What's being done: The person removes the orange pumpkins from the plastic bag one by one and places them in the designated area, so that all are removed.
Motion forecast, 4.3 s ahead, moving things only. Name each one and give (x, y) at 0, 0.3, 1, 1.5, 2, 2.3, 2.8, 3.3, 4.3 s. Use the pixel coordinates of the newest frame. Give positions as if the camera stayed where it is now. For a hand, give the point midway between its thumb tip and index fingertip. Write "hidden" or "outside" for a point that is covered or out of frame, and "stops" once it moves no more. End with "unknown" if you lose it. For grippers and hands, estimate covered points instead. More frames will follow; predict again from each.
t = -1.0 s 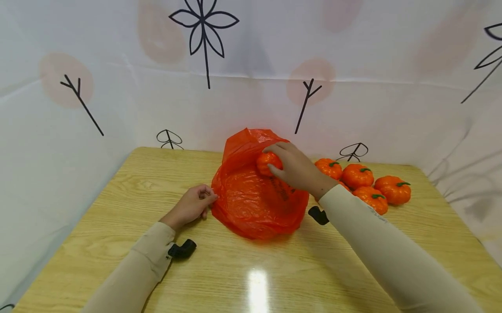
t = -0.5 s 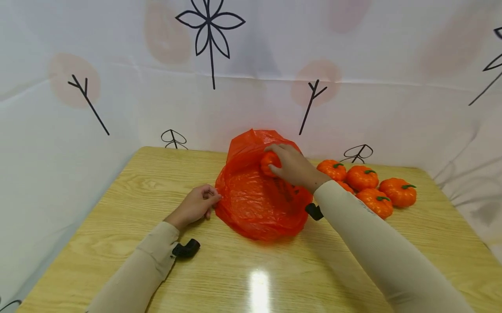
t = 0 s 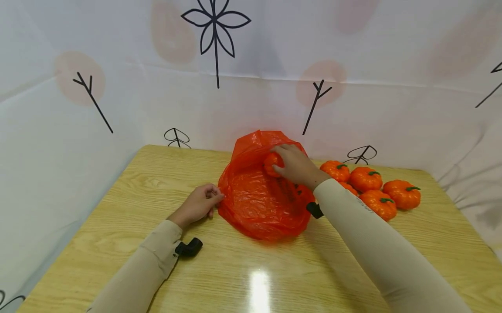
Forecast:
small orange pumpkin: (275, 164) (276, 165) (277, 166) (279, 165) (279, 166) (279, 166) (279, 165) (288, 169) (311, 188)
right hand: (277, 160) (277, 162) (280, 164) (282, 170) (283, 170) (284, 169) (285, 169) (292, 171) (320, 189)

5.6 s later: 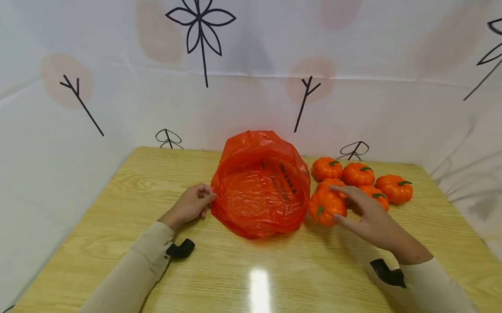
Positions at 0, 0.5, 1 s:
small orange pumpkin: (327, 208) (331, 219) (331, 222)
right hand: (337, 203) (339, 212) (343, 220)

